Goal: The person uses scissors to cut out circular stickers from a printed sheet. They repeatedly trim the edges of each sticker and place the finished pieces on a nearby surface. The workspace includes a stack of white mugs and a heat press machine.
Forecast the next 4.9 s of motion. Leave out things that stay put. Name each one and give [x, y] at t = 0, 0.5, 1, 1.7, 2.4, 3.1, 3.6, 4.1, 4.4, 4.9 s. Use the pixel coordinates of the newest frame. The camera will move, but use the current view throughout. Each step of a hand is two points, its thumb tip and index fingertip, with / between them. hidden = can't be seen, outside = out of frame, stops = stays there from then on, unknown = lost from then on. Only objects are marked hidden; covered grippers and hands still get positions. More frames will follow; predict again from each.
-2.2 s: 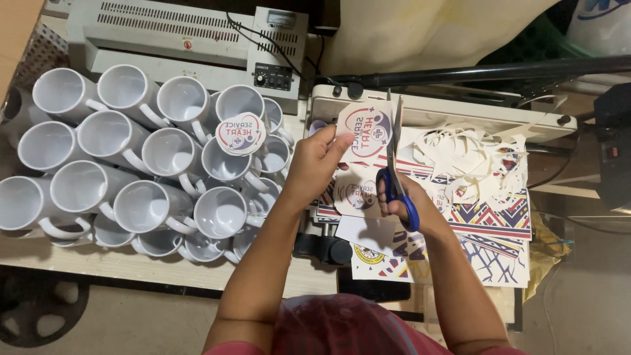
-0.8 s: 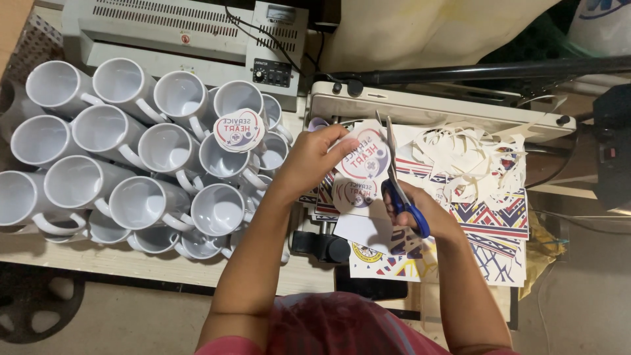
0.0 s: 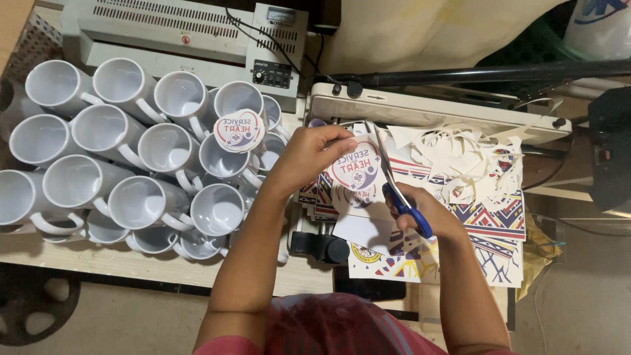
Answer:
blue-handled scissors: [391, 182] [396, 166] [397, 167] [395, 176] [392, 179] [388, 179] [382, 176] [380, 173] [383, 173] [385, 171]
round Service Heart sticker: [355, 164] [367, 136] [367, 139] [364, 143] [361, 131] [367, 136] [368, 138] stops
left hand: [354, 146]/[355, 144] [365, 145]/[365, 136] [363, 140]/[362, 138] [358, 137]/[356, 131] [350, 131]/[349, 121] [363, 146]/[364, 143] [369, 150]/[371, 147] [372, 152]/[373, 145] [373, 153]/[373, 149] [365, 146]/[364, 149]
right hand: [402, 228]/[390, 207] [391, 205]/[390, 196] [403, 213]/[388, 196] [405, 221]/[390, 204] [391, 221]/[389, 206] [392, 222]/[383, 206] [393, 216]/[371, 206] [400, 212]/[366, 201] [402, 211]/[368, 200] [384, 209]/[373, 197]

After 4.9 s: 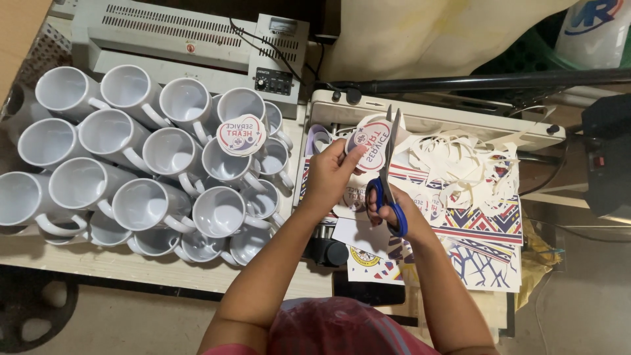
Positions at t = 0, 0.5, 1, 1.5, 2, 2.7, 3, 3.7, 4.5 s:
blue-handled scissors: [385, 176] [390, 177] [389, 180] [384, 182] [385, 180] [293, 94] [241, 96] [275, 92] [413, 165]
round Service Heart sticker: [371, 145] [366, 149] [362, 152] [357, 148] [352, 148] [259, 125] [233, 135] [242, 126] [250, 131]
stack of cut-out stickers: [242, 135] [242, 135] [242, 135] [242, 135] [242, 135] [256, 132] [229, 139] [241, 127] [250, 132]
paper strip with Service Heart logos: [404, 199] [404, 199] [404, 199] [404, 199] [404, 199] [404, 199] [404, 199] [404, 199] [405, 186]
left hand: [364, 150]/[364, 154] [356, 148]/[354, 159] [353, 148]/[352, 155] [346, 142]/[344, 147] [340, 141]/[338, 140] [246, 132]/[230, 116] [224, 132]/[210, 117] [225, 127]/[216, 112] [372, 195]/[365, 161]
right hand: [383, 212]/[372, 200] [392, 217]/[382, 204] [394, 222]/[382, 208] [384, 222]/[381, 209] [382, 215]/[385, 208] [272, 127]/[283, 115] [258, 122]/[258, 110] [262, 123]/[276, 119] [399, 186]/[415, 184]

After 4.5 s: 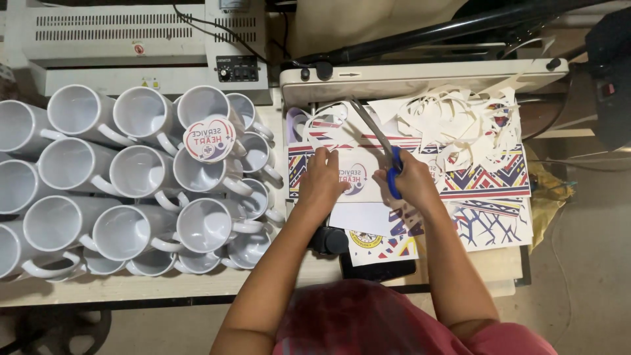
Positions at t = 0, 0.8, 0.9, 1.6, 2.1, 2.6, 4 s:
blue-handled scissors: [386, 148] [419, 148] [407, 152] [342, 158] [341, 158] [348, 158] [352, 163]
round Service Heart sticker: [352, 177] [322, 122] [305, 104] [315, 110] [309, 112] [318, 124] [318, 134]
paper strip with Service Heart logos: [377, 177] [355, 89] [327, 52] [330, 55] [328, 63] [346, 82] [363, 110]
left hand: [348, 188]/[335, 153] [308, 121]/[306, 118] [287, 110]/[285, 105] [299, 123]/[293, 109] [289, 122]/[286, 108] [301, 125]/[303, 112] [300, 126]/[304, 117]
right hand: [375, 174]/[392, 168] [393, 161]/[403, 155] [385, 174]/[391, 158] [350, 202]/[330, 187] [333, 199]/[335, 190] [350, 201]/[339, 187] [355, 206]/[346, 190]

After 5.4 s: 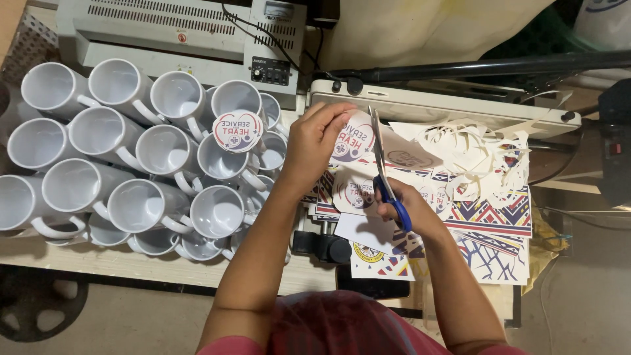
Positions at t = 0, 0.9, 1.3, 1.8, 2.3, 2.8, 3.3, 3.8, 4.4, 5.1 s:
blue-handled scissors: [383, 173] [392, 165] [394, 165] [395, 172] [389, 171] [387, 170] [385, 170] [389, 166] [394, 166] [394, 171]
round Service Heart sticker: [353, 139] [364, 124] [366, 123] [364, 125] [370, 129] [375, 133] [379, 137] [377, 135] [371, 136] [365, 138]
paper strip with Service Heart logos: [402, 151] [414, 140] [411, 138] [410, 138] [410, 138] hidden hidden hidden [413, 148] [424, 141]
left hand: [347, 116]/[351, 106] [362, 136]/[365, 135] [362, 134]/[365, 130] [357, 128]/[363, 126] [364, 132]/[365, 130] [370, 136]/[367, 142] [376, 140]/[374, 142] [370, 138]/[365, 151] [365, 135]/[363, 144] [359, 130]/[358, 133]
right hand: [376, 210]/[378, 200] [388, 203]/[383, 194] [392, 206]/[385, 192] [390, 215]/[390, 198] [397, 215]/[382, 201] [401, 211]/[375, 199] [409, 207]/[368, 196] [395, 204]/[376, 191] [399, 210]/[382, 193] [405, 217]/[382, 198]

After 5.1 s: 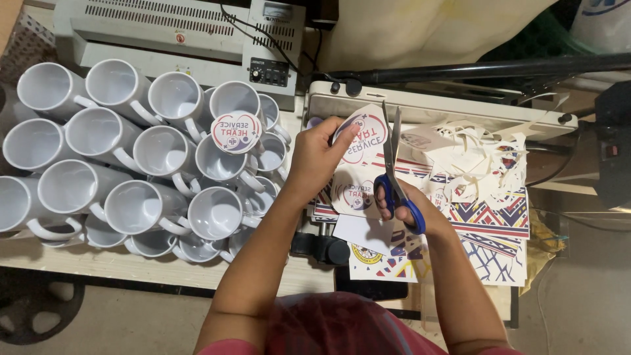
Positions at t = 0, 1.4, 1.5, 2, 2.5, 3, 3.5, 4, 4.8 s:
blue-handled scissors: [391, 171] [395, 172] [396, 172] [399, 169] [396, 168] [397, 171] [399, 174] [404, 176] [270, 99]
round Service Heart sticker: [362, 138] [358, 149] [357, 150] [362, 137] [366, 142] [364, 142] [365, 142] [359, 140] [241, 131]
paper strip with Service Heart logos: [421, 141] [458, 143] stops
left hand: [357, 130]/[356, 133] [364, 140]/[356, 144] [363, 140]/[353, 145] [342, 125]/[346, 122] [374, 149]/[373, 146] [370, 148]/[370, 144] [371, 148]/[369, 147] [358, 147]/[356, 134] [235, 122]/[234, 110]
right hand: [402, 216]/[380, 198] [409, 220]/[395, 200] [407, 218]/[394, 197] [397, 213]/[394, 195] [405, 216]/[391, 198] [396, 216]/[393, 199] [396, 214]/[395, 201] [410, 208]/[399, 203] [248, 125]/[266, 122]

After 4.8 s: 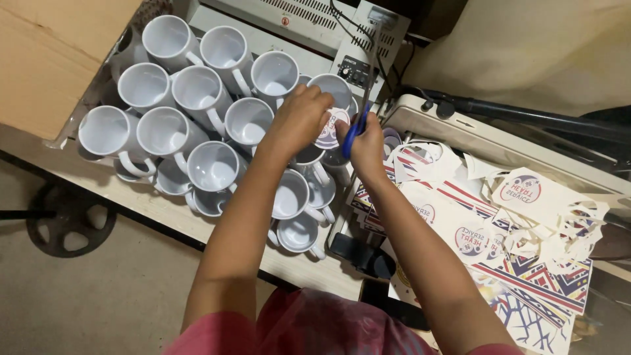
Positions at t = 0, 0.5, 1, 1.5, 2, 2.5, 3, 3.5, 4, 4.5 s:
blue-handled scissors: [365, 104] [370, 112] [464, 164] [498, 189] [479, 218] [517, 229] [460, 203] [449, 201] stops
paper strip with Service Heart logos: [532, 195] [532, 195] [532, 195] [547, 190] [493, 167] [466, 168] [462, 134] [471, 146] [473, 145] [469, 143]
left hand: [328, 117]/[330, 105] [334, 151]/[335, 105] [417, 190]/[422, 159] [454, 211]/[458, 193] [463, 179]/[468, 188] [453, 175]/[450, 175] [450, 154]/[452, 151] [463, 165]/[465, 161] [457, 161]/[459, 154] [460, 162]/[458, 151]
right hand: [337, 123]/[352, 124] [343, 124]/[354, 126] [438, 182]/[452, 187] [504, 210]/[522, 195] [496, 212]/[509, 201] [502, 213]/[519, 211] [452, 236]/[432, 209] [441, 241]/[425, 221] [443, 241]/[427, 220] [434, 233]/[424, 225]

